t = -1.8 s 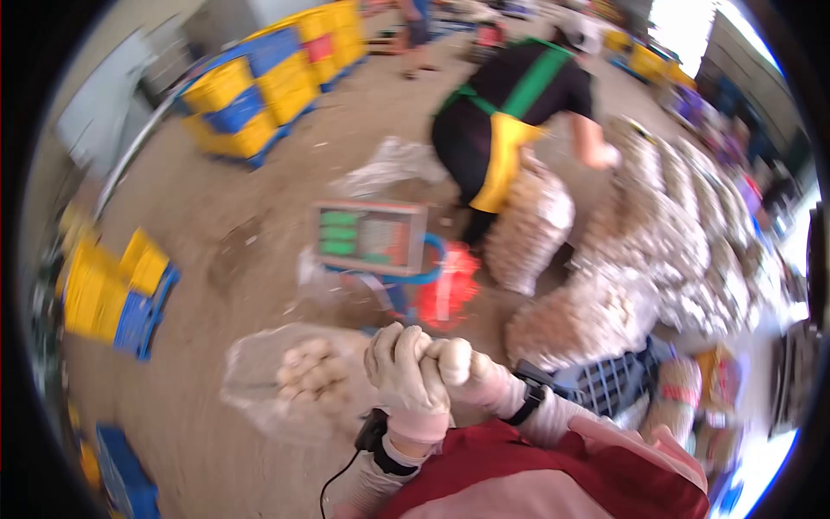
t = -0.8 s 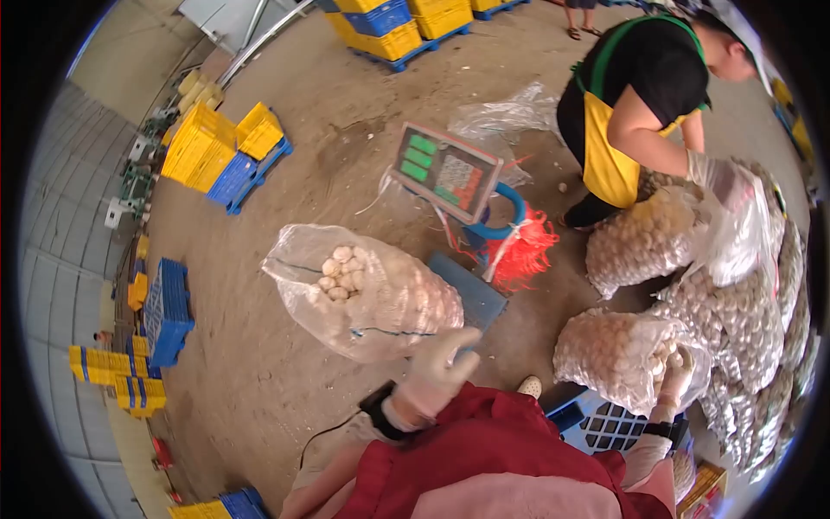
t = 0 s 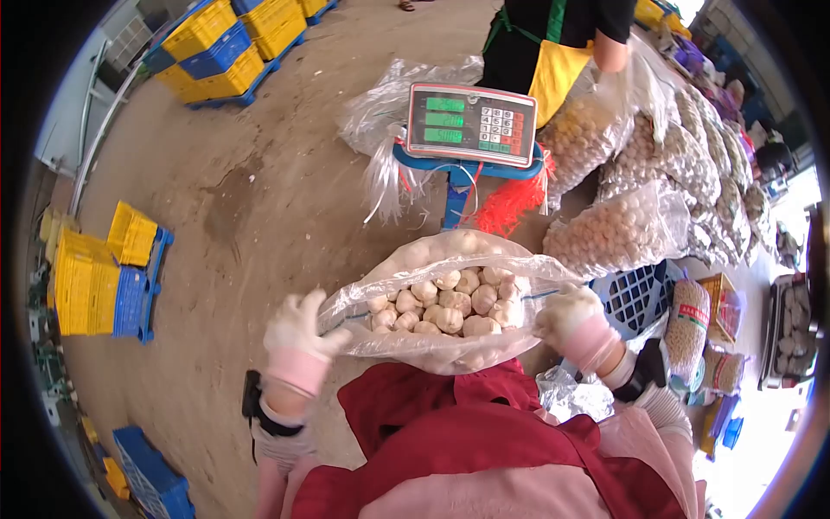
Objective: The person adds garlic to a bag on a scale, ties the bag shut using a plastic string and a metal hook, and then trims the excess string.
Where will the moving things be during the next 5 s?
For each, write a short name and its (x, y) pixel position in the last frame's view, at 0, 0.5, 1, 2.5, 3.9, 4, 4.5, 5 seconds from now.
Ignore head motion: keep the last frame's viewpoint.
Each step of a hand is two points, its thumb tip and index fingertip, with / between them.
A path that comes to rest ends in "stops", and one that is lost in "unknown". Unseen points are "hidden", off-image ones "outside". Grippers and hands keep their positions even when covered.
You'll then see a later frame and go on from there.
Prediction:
clear plastic bag of garlic: (444, 302) (448, 304) (452, 321) (432, 309) (431, 309) (431, 313) (424, 318) (416, 317)
thin metal hook needle: hidden hidden hidden hidden hidden hidden (462, 179) (492, 267)
left hand: (344, 328)/(325, 299) (452, 291)/(449, 278) (445, 359)/(434, 352) (476, 333)/(473, 314) (525, 327)/(519, 323) (522, 332)/(523, 332) (519, 321)/(526, 324) (524, 324)/(519, 339)
right hand: (531, 339)/(537, 326) (481, 307)/(483, 301) (455, 359)/(457, 348) (475, 329)/(470, 317) (530, 330)/(524, 315) (528, 322)/(527, 318) (459, 188)/(463, 186) (453, 160)/(462, 167)

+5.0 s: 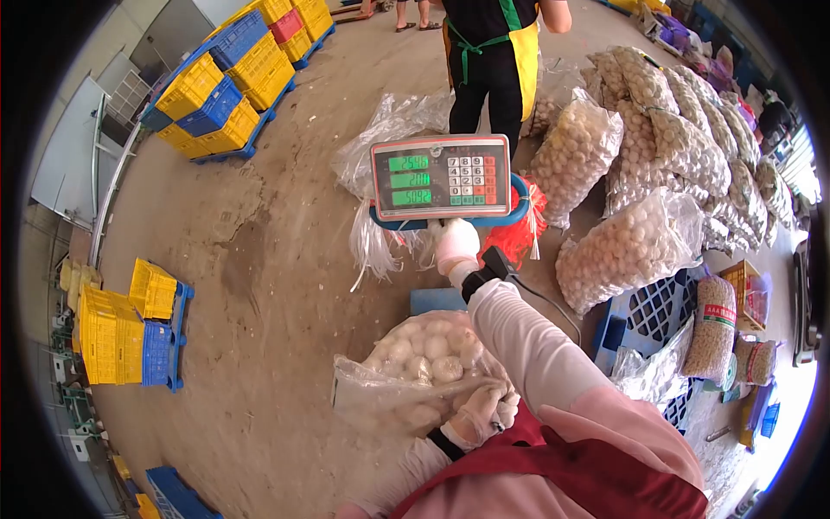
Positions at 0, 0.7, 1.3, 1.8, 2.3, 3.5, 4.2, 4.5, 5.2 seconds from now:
clear plastic bag of garlic: (423, 367) (462, 394) (482, 389) (466, 385) (446, 376) (467, 388) (466, 388) (466, 385) (476, 382)
white plastic string: hidden (521, 437) (494, 434) (529, 433) hidden (593, 349) (550, 394) (519, 446) (522, 402)
thin metal hook needle: (474, 333) (520, 456) (493, 427) (508, 365) (504, 368) (578, 356) (513, 377) (545, 408) (529, 388)
left hand: (512, 388)/(504, 405) (494, 387)/(496, 388) (504, 392)/(497, 395) (510, 396)/(499, 397) (495, 383)/(486, 383) (501, 388)/(503, 390) (483, 389)/(504, 379) (499, 404)/(492, 398) (505, 401)/(506, 391)
right hand: (427, 219)/(440, 223) (527, 464)/(534, 472) (498, 436)/(504, 441) (526, 400)/(529, 396) (509, 384)/(502, 370) (585, 392)/(583, 380) (510, 407)/(511, 406) (530, 434)/(530, 444) (512, 406)/(505, 404)

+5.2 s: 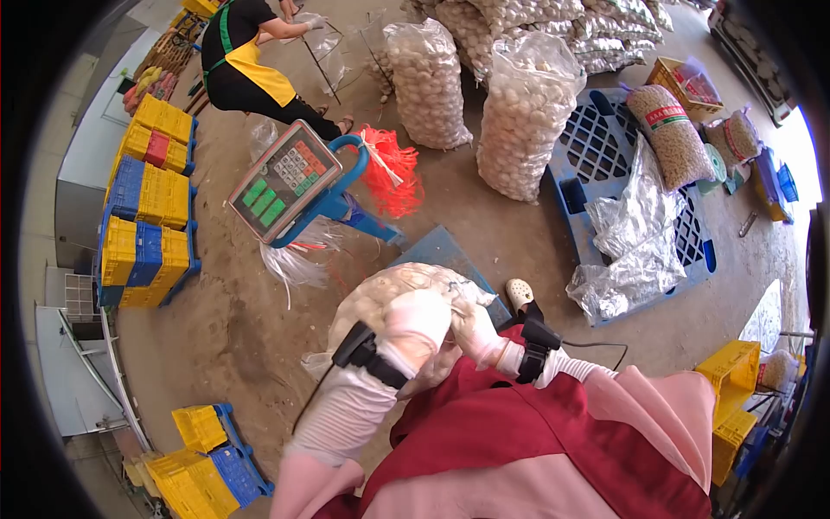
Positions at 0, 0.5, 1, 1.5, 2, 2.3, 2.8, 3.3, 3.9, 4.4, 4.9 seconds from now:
clear plastic bag of garlic: (396, 315) (392, 325) (398, 323) (419, 322) (410, 319) (421, 319) (410, 320) (406, 324) (407, 325) (405, 330) (361, 344)
white plastic string: (454, 309) (434, 295) (506, 256) (512, 239) (514, 338) (454, 385) (436, 347) (456, 355) (454, 265) (460, 290) (296, 358)
thin metal hook needle: (430, 291) (410, 285) (532, 143) (554, 239) (561, 300) (457, 331) (435, 302) (426, 277) (445, 300) (442, 307) (433, 325)
left hand: (434, 316)/(434, 307) (432, 308)/(424, 320) (433, 312)/(429, 320) (447, 314)/(451, 325) (443, 327)/(442, 322) (427, 307)/(431, 304) (437, 314)/(432, 313) (432, 305)/(435, 319) (417, 320)/(426, 296) (415, 315)/(428, 303) (453, 326)/(453, 306)
right hand: (444, 318)/(439, 319) (399, 273)/(397, 274) (537, 186)/(526, 186) (576, 147)/(573, 134) (568, 321)/(562, 321) (478, 351)/(470, 351) (453, 323)/(448, 324) (417, 252)/(412, 257) (468, 318)/(457, 308) (490, 318)/(496, 318) (361, 349)/(417, 370)

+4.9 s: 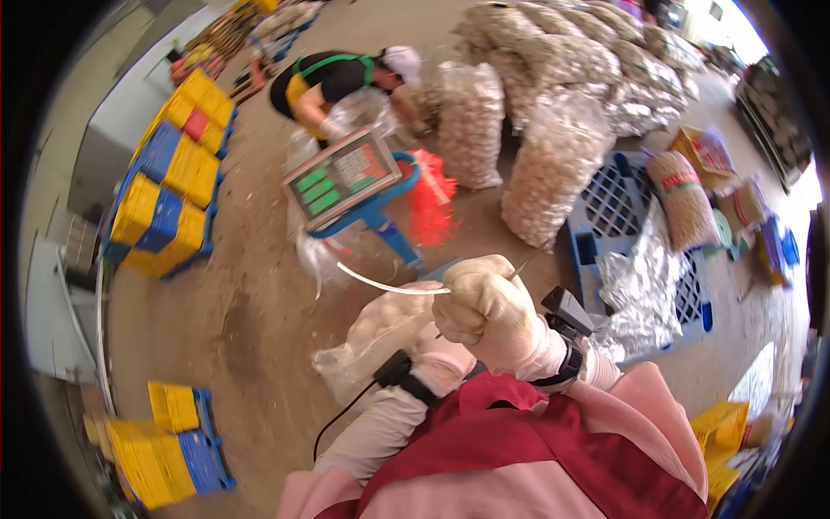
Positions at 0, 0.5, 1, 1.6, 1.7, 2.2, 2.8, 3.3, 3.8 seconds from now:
clear plastic bag of garlic: (396, 331) (388, 345) (395, 340) (389, 337) (385, 336) (393, 334) (390, 337) (405, 336) (407, 346)
white plastic string: (393, 288) (424, 345) (415, 290) (429, 292) (435, 304) (433, 312) (420, 306) (445, 311) (468, 335)
thin metal hook needle: (519, 269) (391, 325) (347, 343) (346, 361) (346, 356) (351, 360) (334, 362) (347, 356) (429, 352)
left hand: (486, 323)/(484, 310) (343, 384)/(348, 384) (348, 381)/(327, 360) (343, 376)/(342, 360) (338, 373)/(330, 351) (336, 380)/(335, 359) (346, 380)/(341, 396) (375, 386)/(353, 365) (364, 372)/(372, 382)
right hand: (460, 281)/(496, 310) (389, 311)/(370, 284) (364, 367)/(363, 364) (353, 372)/(341, 345) (352, 370)/(342, 339) (356, 374)/(354, 331) (353, 381)/(326, 347) (354, 369)/(348, 345) (454, 365)/(444, 351)

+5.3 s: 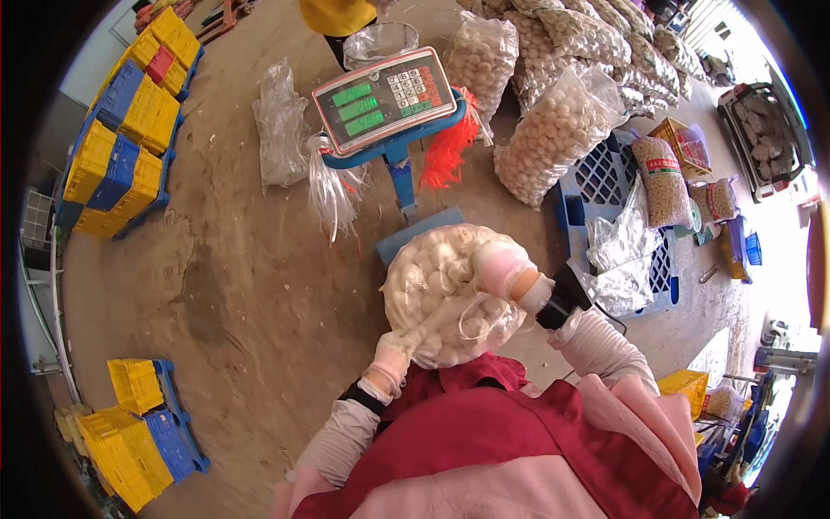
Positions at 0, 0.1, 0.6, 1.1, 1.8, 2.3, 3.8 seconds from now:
clear plastic bag of garlic: (451, 295) (452, 295) (454, 294) (464, 282) (466, 292) stops
white plastic string: (469, 311) (469, 309) (450, 302) (421, 290) (532, 275) (531, 279) (510, 272)
right hand: (467, 281)/(479, 265) (475, 287)/(480, 272) (454, 266)/(450, 259) (298, 398)/(285, 388) (537, 305)/(529, 284) (534, 303)/(533, 283) (515, 175)/(505, 168)

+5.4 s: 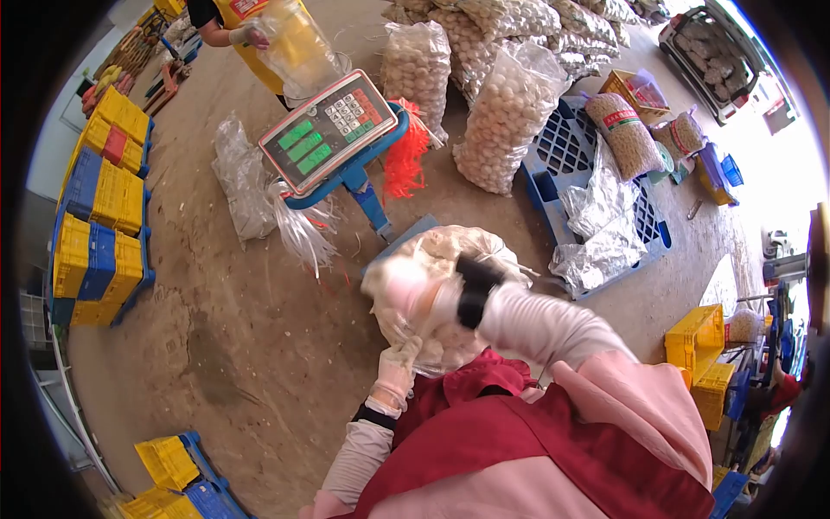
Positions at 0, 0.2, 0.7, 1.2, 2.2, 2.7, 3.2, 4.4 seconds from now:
white plastic string: (508, 265) (437, 286) (478, 269) (481, 267) (466, 290) (462, 271) (422, 319) (456, 305)
thin metal hook needle: hidden (360, 322) (456, 321) (447, 315) (446, 331) hidden hidden (463, 311)
left hand: (415, 339)/(419, 357) (412, 352)/(416, 352) (408, 340)/(405, 340) (415, 340)/(413, 345) (408, 336)/(411, 348) (411, 339)/(418, 353) stops
right hand: (374, 287)/(375, 283) (379, 335)/(388, 333) (496, 332)/(484, 324) (477, 330)/(474, 326) (463, 346)/(461, 344) (435, 320)/(432, 307) (418, 317)/(429, 315) (480, 331)/(474, 319)

